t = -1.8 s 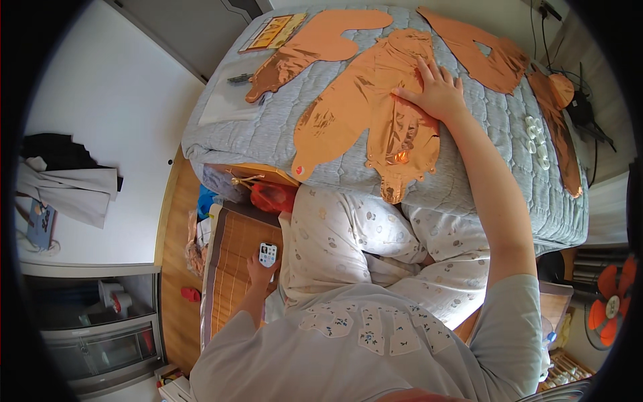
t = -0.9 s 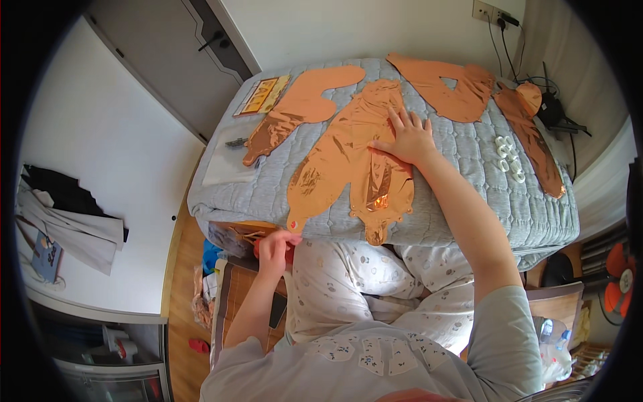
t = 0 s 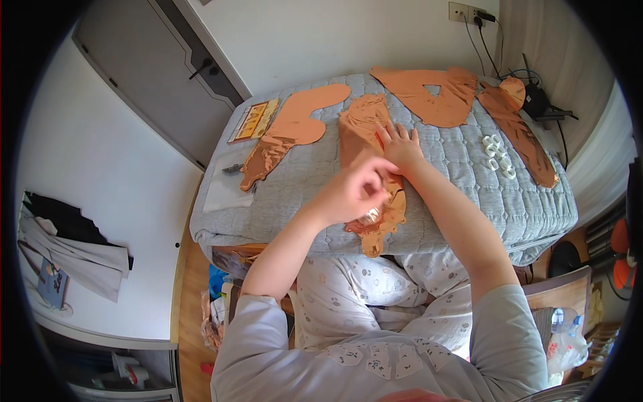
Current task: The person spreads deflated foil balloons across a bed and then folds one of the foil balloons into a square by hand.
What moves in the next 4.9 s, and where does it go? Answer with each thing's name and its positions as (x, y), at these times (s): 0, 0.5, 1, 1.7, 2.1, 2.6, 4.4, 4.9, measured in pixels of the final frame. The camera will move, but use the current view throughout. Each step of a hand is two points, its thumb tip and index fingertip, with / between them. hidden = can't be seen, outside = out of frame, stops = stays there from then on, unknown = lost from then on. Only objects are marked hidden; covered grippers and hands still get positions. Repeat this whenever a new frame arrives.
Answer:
rose-gold foil letter balloon: (368, 151) (367, 171) (374, 173) (380, 177) (384, 179) (385, 179) hidden hidden
left hand: (382, 185)/(382, 172) (337, 140)/(330, 123) (361, 147)/(354, 129) (367, 154)/(367, 134) (367, 151)/(367, 135) (373, 159)/(376, 137) unknown
right hand: (369, 155)/(380, 122) (375, 155)/(377, 123) (379, 148)/(377, 123) (385, 148)/(380, 125) (382, 142)/(384, 137) (383, 142)/(384, 136) unknown

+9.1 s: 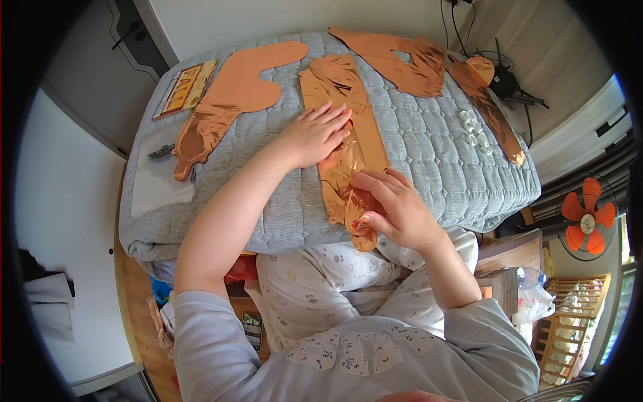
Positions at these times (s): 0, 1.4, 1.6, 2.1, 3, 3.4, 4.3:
rose-gold foil letter balloon: (352, 146) (348, 148) (348, 148) (349, 148) (354, 172) (362, 185) (362, 189)
right hand: (359, 219)/(357, 176) (374, 204)/(356, 140) (375, 205)/(352, 138) (379, 214)/(344, 138) (399, 200)/(380, 182) (390, 225)/(373, 209) (396, 220)/(381, 199)

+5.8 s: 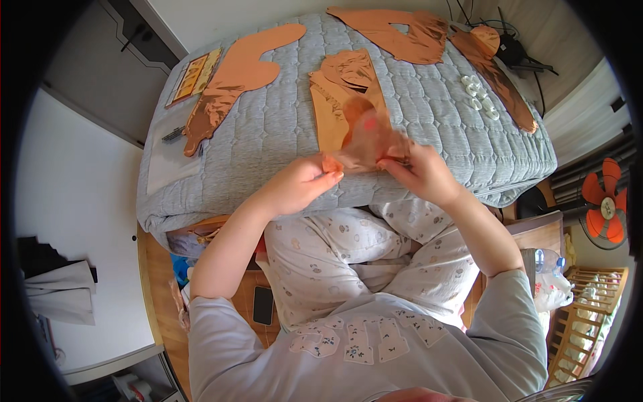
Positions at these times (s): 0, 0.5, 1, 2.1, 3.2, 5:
left hand: (337, 180)/(341, 175) (337, 157)/(321, 119) (340, 182)/(341, 164) (342, 164)/(335, 129) (345, 169)/(346, 132) (361, 196)/(373, 166)
right hand: (386, 166)/(382, 152) (373, 140)/(368, 131) (386, 181)/(386, 167) (373, 148)/(372, 144) (370, 145)/(372, 144) (400, 163)/(405, 138)

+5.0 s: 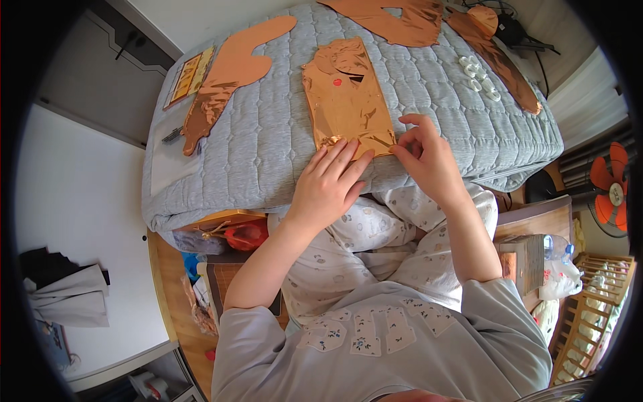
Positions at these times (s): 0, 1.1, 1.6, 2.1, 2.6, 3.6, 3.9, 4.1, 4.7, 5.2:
rose-gold foil letter balloon: (348, 103) (348, 100) (349, 102) (349, 102) (350, 102) (353, 126) stops
left hand: (360, 184)/(370, 153) (357, 182)/(367, 153) (330, 187)/(341, 163) (321, 186)/(329, 171) (336, 178)/(320, 134) (323, 173)/(336, 134) (325, 174)/(338, 137) (326, 170)/(333, 129) (317, 156)/(335, 132) (326, 161)/(340, 131)
right hand: (398, 149)/(402, 122) (400, 164)/(391, 153) (398, 170)/(390, 154) (405, 165)/(399, 152) (405, 164)/(400, 133) (396, 172)/(380, 135) (390, 168)/(376, 132) (388, 164)/(375, 131) (388, 158)/(371, 132) (384, 157)/(365, 134)

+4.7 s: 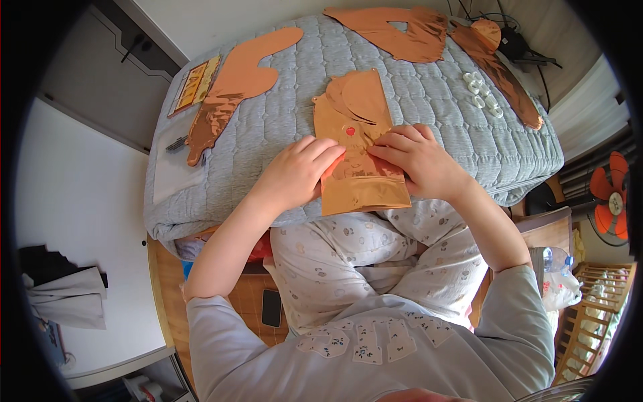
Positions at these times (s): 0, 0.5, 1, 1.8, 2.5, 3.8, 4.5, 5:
rose-gold foil letter balloon: (359, 144) (358, 144) (350, 113) (348, 110) (350, 111) (358, 109) stops
left hand: (321, 172)/(339, 148) (330, 177)/(344, 148) (335, 148)/(326, 140) (329, 137)/(308, 102) (345, 132)/(348, 96) unknown
right hand: (391, 176)/(375, 149) (387, 174)/(369, 151) (378, 137)/(376, 130) (369, 112)/(381, 111) (369, 112)/(378, 111) (389, 127)/(393, 114) (390, 132)/(394, 120) (384, 151)/(383, 126)

